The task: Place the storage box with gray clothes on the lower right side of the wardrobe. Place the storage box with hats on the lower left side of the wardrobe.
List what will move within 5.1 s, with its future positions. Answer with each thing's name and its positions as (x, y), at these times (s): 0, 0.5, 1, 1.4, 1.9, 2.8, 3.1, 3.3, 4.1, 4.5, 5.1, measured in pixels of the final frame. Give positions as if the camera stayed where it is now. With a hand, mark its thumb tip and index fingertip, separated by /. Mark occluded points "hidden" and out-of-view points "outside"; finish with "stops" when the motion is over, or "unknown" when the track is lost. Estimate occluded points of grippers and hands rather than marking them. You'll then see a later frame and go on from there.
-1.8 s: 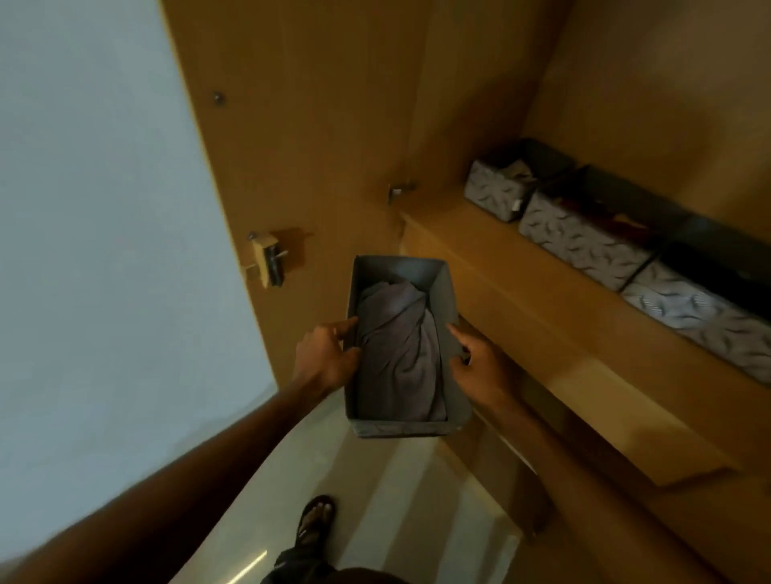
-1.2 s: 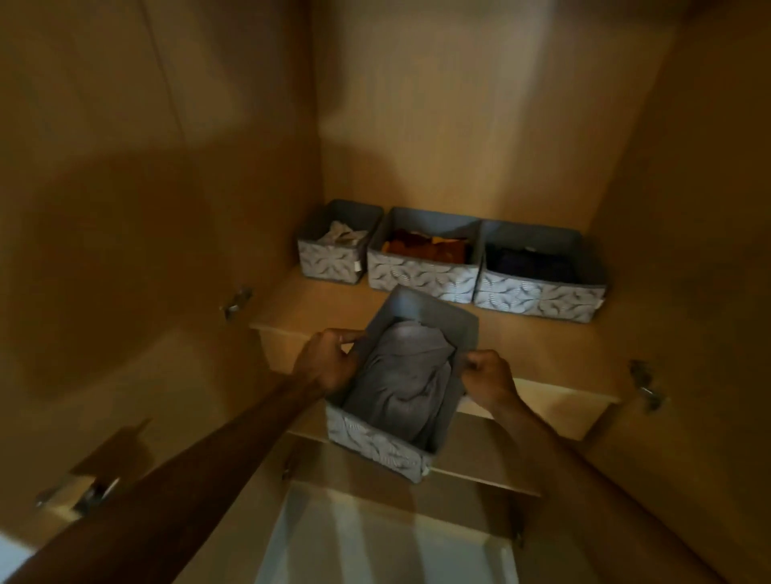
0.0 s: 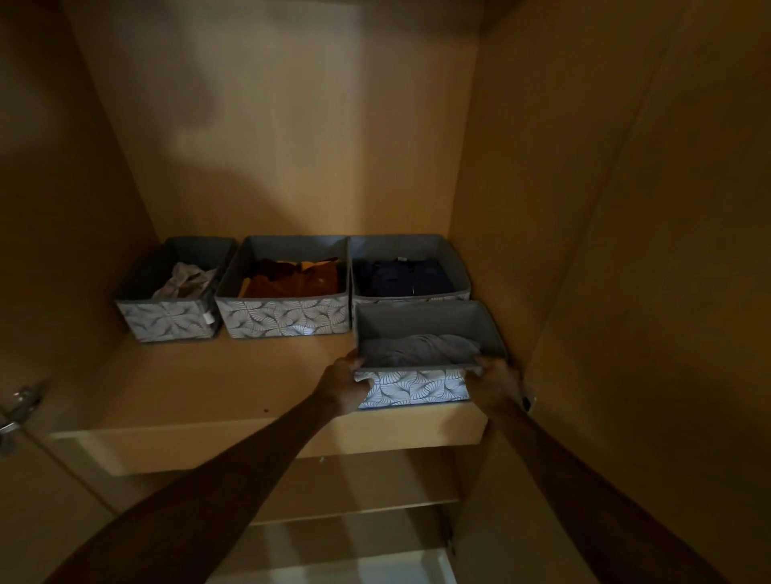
fabric storage box with gray clothes: (424, 355) (417, 350) (421, 349) (421, 348) (404, 348) stops
left hand: (371, 382)/(366, 360) (373, 383)/(354, 350) (377, 378)/(365, 347) (351, 388)/(347, 365) outside unknown
right hand: (466, 371)/(470, 361) (458, 364)/(462, 348) (457, 373)/(467, 350) (444, 387)/(447, 364) (271, 565)/(264, 559) unknown

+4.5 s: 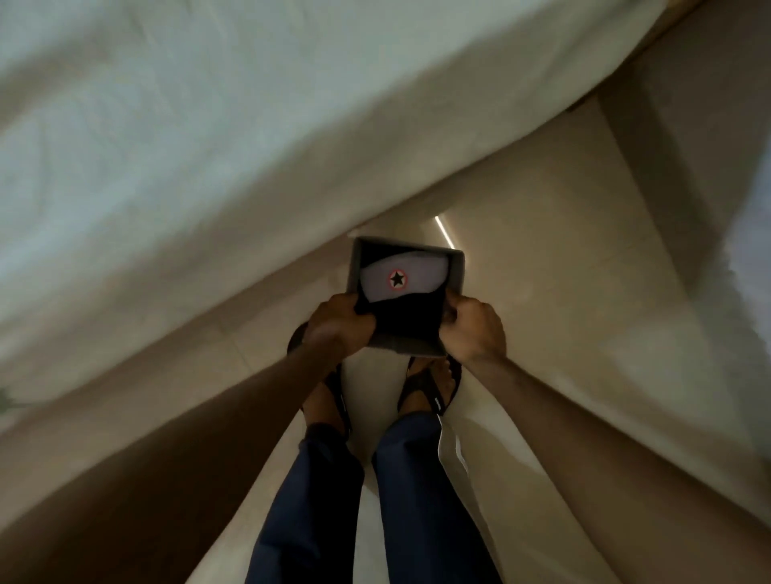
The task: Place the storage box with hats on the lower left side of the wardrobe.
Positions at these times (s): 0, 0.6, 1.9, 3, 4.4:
small fabric box with star-logo hat: (405, 295) outside hidden hidden hidden

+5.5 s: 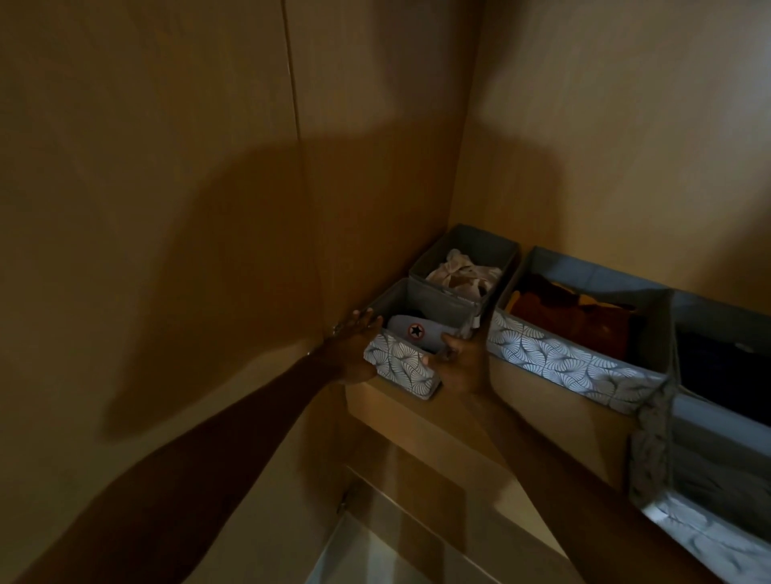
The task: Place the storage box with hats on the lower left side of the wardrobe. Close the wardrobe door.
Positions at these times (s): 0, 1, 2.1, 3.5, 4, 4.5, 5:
left hand: (376, 370)/(379, 314) outside unknown
right hand: (421, 361)/(443, 336) outside/(383, 582) unknown

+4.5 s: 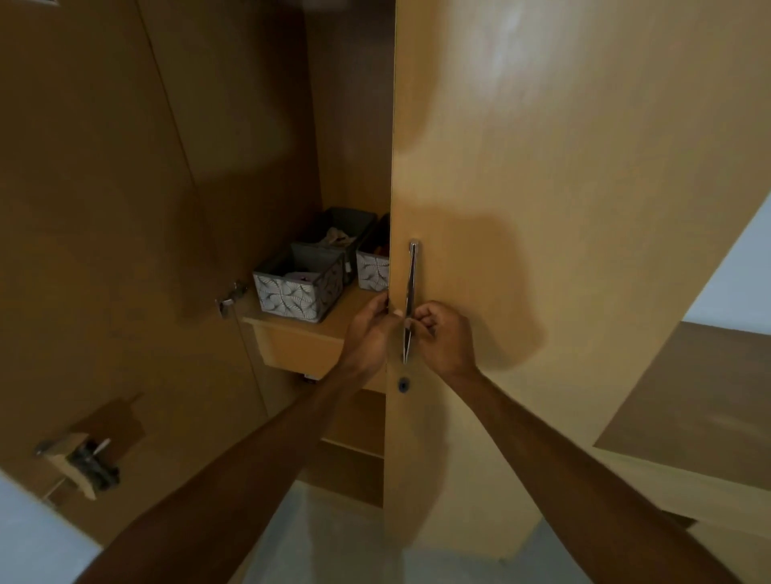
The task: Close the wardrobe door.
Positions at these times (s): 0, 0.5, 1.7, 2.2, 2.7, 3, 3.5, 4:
wooden wardrobe door with keyhole: (542, 253) (531, 237) outside stops
wooden wardrobe door with inner latch: (102, 265) (102, 265) (102, 265) (147, 264) (261, 259) (291, 242) (301, 219) (292, 223)
left hand: (401, 315)/(410, 299) (403, 285)/(416, 277) outside outside (209, 369)/(215, 360) (295, 338)/(297, 334) (361, 292)/(362, 286) (370, 279)/(374, 273)
right hand: (405, 321)/(410, 325) (408, 301)/(411, 303) (7, 398)/(13, 383) (16, 397)/(45, 372) (210, 360)/(248, 346) (308, 321)/(347, 300) (383, 268)/(433, 225) (394, 256)/(452, 210)

